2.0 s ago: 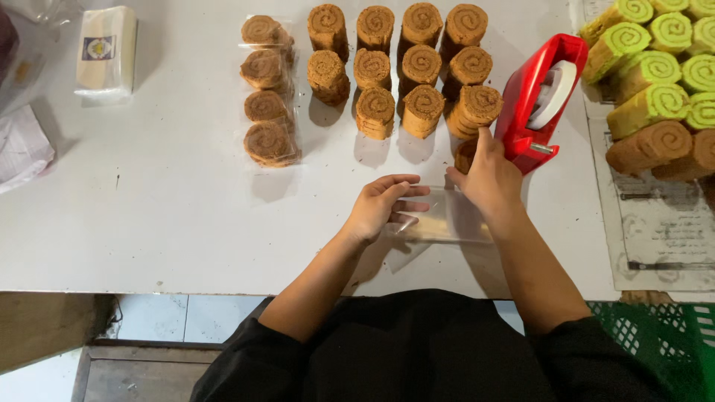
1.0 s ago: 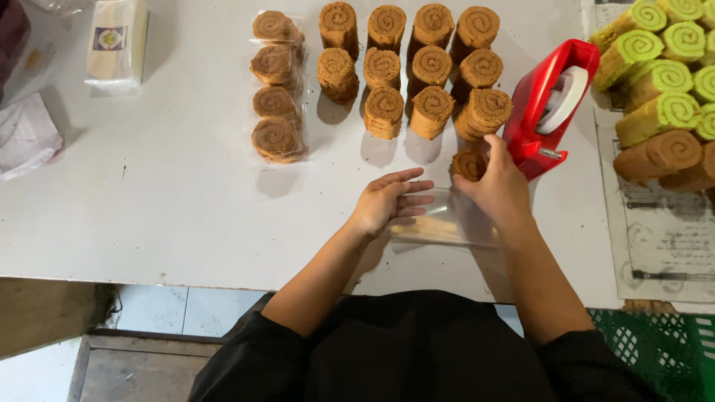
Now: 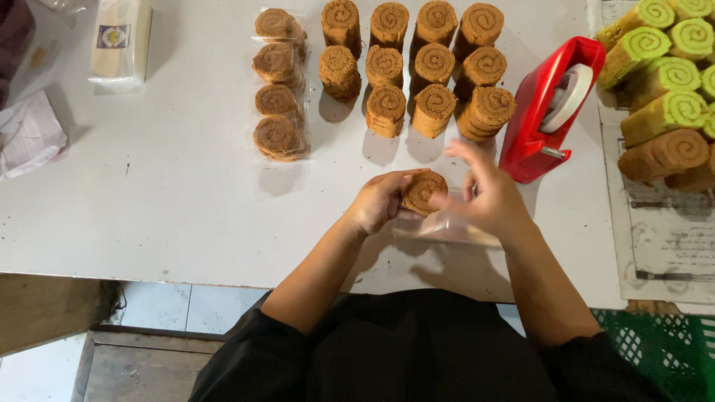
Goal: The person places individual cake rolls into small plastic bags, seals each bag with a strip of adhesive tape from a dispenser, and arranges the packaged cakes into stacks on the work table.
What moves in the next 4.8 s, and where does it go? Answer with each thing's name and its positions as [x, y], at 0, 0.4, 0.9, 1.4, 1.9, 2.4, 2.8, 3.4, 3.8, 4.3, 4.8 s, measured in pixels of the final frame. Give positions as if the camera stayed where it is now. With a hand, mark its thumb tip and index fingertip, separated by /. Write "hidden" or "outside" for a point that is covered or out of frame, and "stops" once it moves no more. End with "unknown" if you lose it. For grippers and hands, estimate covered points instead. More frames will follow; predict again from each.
left hand: [408, 176]/[425, 173] [417, 194]/[427, 179] [416, 190]/[428, 177] [421, 183]/[428, 171] [414, 179]/[416, 160] [419, 187]/[419, 159] [424, 193]/[425, 161] [428, 204]/[433, 169] [420, 206]/[433, 169] [418, 202]/[431, 170] [419, 200]/[429, 164]
right hand: [432, 208]/[443, 148] [438, 158]/[439, 154] [439, 195]/[438, 193] [440, 199]/[437, 199] [436, 223]/[432, 222] [436, 208]/[436, 204] [434, 193]/[437, 192] [435, 200]/[443, 196] [433, 200]/[443, 196] [434, 200]/[455, 188] [441, 194]/[458, 165]

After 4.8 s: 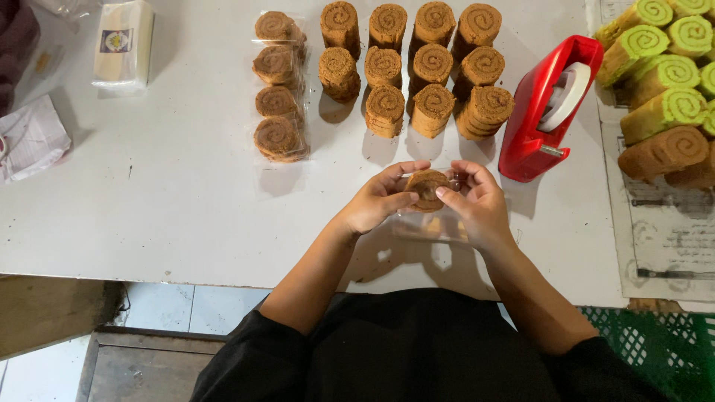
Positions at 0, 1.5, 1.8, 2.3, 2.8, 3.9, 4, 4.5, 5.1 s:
brown cake roll slice: [428, 190] [452, 193] [449, 191] [447, 191] [438, 190] [422, 189] stops
clear plastic bag: [428, 190] [454, 193] [452, 191] [449, 192] [438, 190] [424, 196] stops
left hand: [417, 199]/[427, 163] [452, 192]/[450, 178] [448, 191]/[447, 178] [446, 190]/[443, 177] [439, 190]/[435, 174] [432, 199]/[427, 177] [432, 198]/[426, 178] [432, 200]/[428, 179] [433, 194]/[429, 177]
right hand: [438, 192]/[455, 164] [551, 143]/[551, 144] [559, 162]/[556, 172] [544, 169]/[545, 174] [477, 198]/[479, 202] [432, 199]/[436, 202] [428, 199]/[432, 202] [432, 194]/[435, 200] [428, 189]/[440, 194]

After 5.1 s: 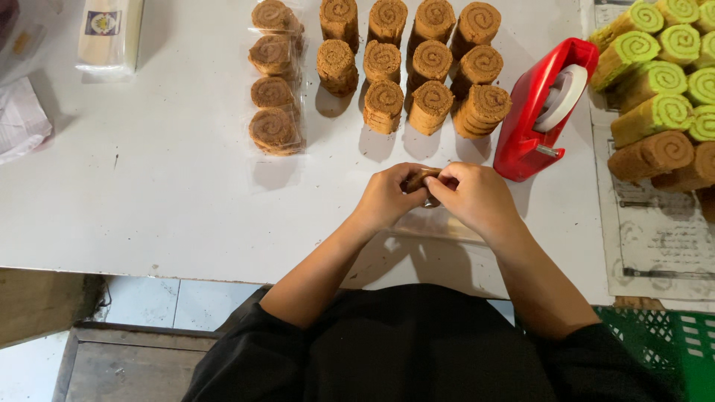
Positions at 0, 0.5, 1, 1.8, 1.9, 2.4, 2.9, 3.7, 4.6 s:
brown cake roll slice: [422, 184] [422, 184] [421, 182] [423, 183] [421, 182] [423, 179] [420, 183] [397, 178] [268, 83]
clear plastic bag: [425, 190] [426, 189] [423, 187] [423, 184] [421, 183] [423, 179] [421, 183] [397, 178] [269, 81]
left hand: [432, 189]/[429, 173] [432, 193]/[428, 172] [429, 191]/[424, 170] [430, 190]/[425, 170] [429, 188]/[424, 168] [425, 180]/[420, 164] [415, 172]/[415, 168] [383, 171]/[385, 162] [245, 79]/[243, 80]
right hand: [428, 184]/[439, 189] [430, 190]/[443, 190] [442, 189]/[438, 180] [442, 181]/[455, 179] [443, 180]/[456, 176] [441, 179]/[441, 175] [439, 177]/[436, 178] [412, 172]/[413, 174] [285, 65]/[292, 70]

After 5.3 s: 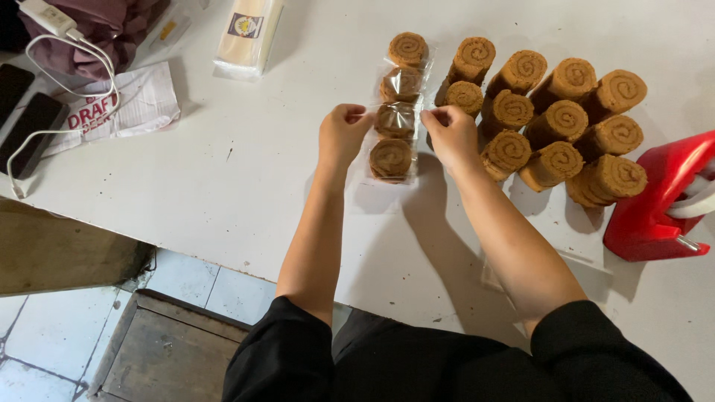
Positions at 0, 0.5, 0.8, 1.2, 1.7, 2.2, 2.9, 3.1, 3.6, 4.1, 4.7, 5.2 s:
brown cake roll slice: [560, 160] [560, 160] [560, 160] [560, 160] [560, 160] [560, 160] [560, 158] [554, 156] [551, 219] [522, 245] [508, 233] [516, 226]
clear plastic bag: hidden [522, 260] [532, 260] [549, 267] [538, 266] [553, 270] [523, 258] [517, 259] [516, 253] [523, 254] [522, 246] [530, 232]
left hand: [374, 119]/[365, 115] [500, 231]/[502, 219] [501, 252]/[503, 232] [517, 242]/[506, 218] [498, 250]/[505, 231] [504, 271]/[507, 255] [490, 228]/[503, 224] [485, 230]/[500, 228] [483, 211]/[509, 218] [490, 209]/[529, 234] [504, 214]/[516, 224] [516, 210]/[530, 210]
right hand: [422, 117]/[428, 118] [532, 256]/[545, 236] [533, 254]/[539, 246] [566, 258]/[561, 249] [563, 250]/[565, 248] [588, 248]/[591, 245] [551, 168]/[593, 146] [537, 171]/[585, 141] [539, 238]/[600, 192] [526, 271]/[563, 222] [548, 270]/[555, 242] [552, 267]/[551, 265]

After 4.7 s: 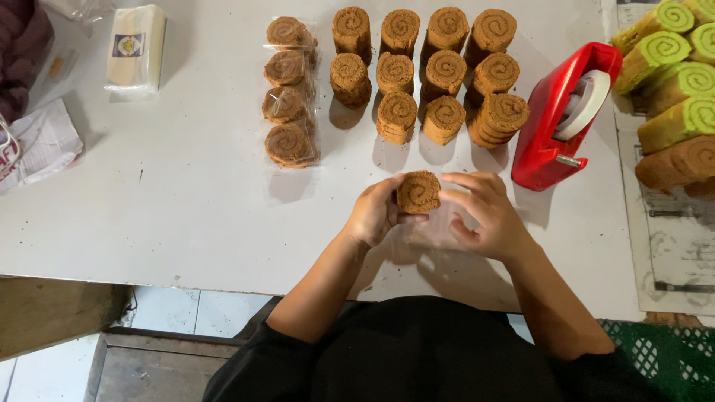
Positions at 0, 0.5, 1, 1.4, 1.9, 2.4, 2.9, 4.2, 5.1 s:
brown cake roll slice: [418, 192] [419, 183] [421, 192] [420, 192] [421, 193] [421, 195] [425, 204] [424, 208] [425, 202]
clear plastic bag: [425, 201] [416, 185] [416, 190] [418, 194] [420, 191] [420, 190] [426, 194] [421, 209] [425, 203]
left hand: [400, 174]/[420, 181] [404, 167]/[424, 165] [407, 177]/[425, 170] [389, 168]/[430, 174] [419, 188]/[430, 177] [424, 191]/[423, 179] [435, 200]/[431, 189] [417, 187]/[426, 186] [422, 202]/[427, 181]
right hand: [443, 218]/[438, 189] [437, 213]/[436, 211] [435, 194]/[443, 195] [435, 192]/[442, 194] [439, 189]/[450, 176] [436, 190]/[439, 185] [438, 168]/[438, 164] [437, 216]/[429, 214] [432, 223]/[428, 211]

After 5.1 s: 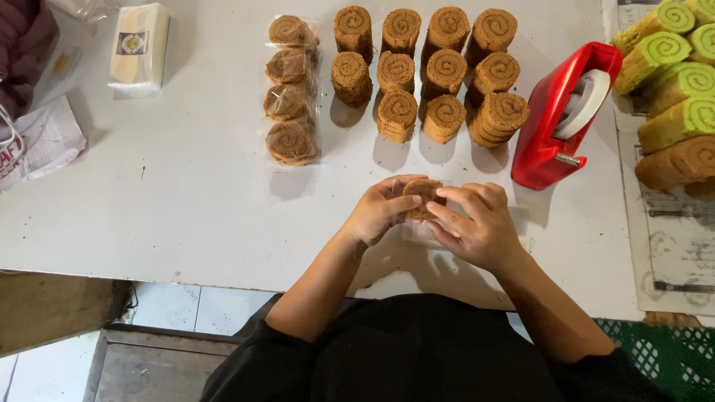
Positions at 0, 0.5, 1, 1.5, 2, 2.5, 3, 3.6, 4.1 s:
brown cake roll slice: [423, 199] [424, 197] [442, 193] [424, 194] [423, 196] [422, 196] [421, 195] [422, 196] [440, 197]
clear plastic bag: [423, 200] [428, 197] [443, 199] [424, 198] [423, 198] [422, 199] [421, 198] [422, 198] [440, 201]
left hand: [421, 199]/[426, 179] [424, 202]/[422, 175] [420, 198]/[424, 190] [426, 196]/[421, 194] [427, 196]/[420, 195] [430, 201]/[423, 191] [429, 200]/[422, 193] [429, 198]/[422, 194] [449, 201]/[441, 198]
right hand: [430, 219]/[427, 207] [435, 208]/[436, 201] [443, 185]/[446, 179] [447, 196]/[442, 190] [443, 201]/[441, 192] [438, 200]/[437, 190] [438, 201]/[438, 191] [436, 201]/[437, 191] [577, 162]/[582, 158]

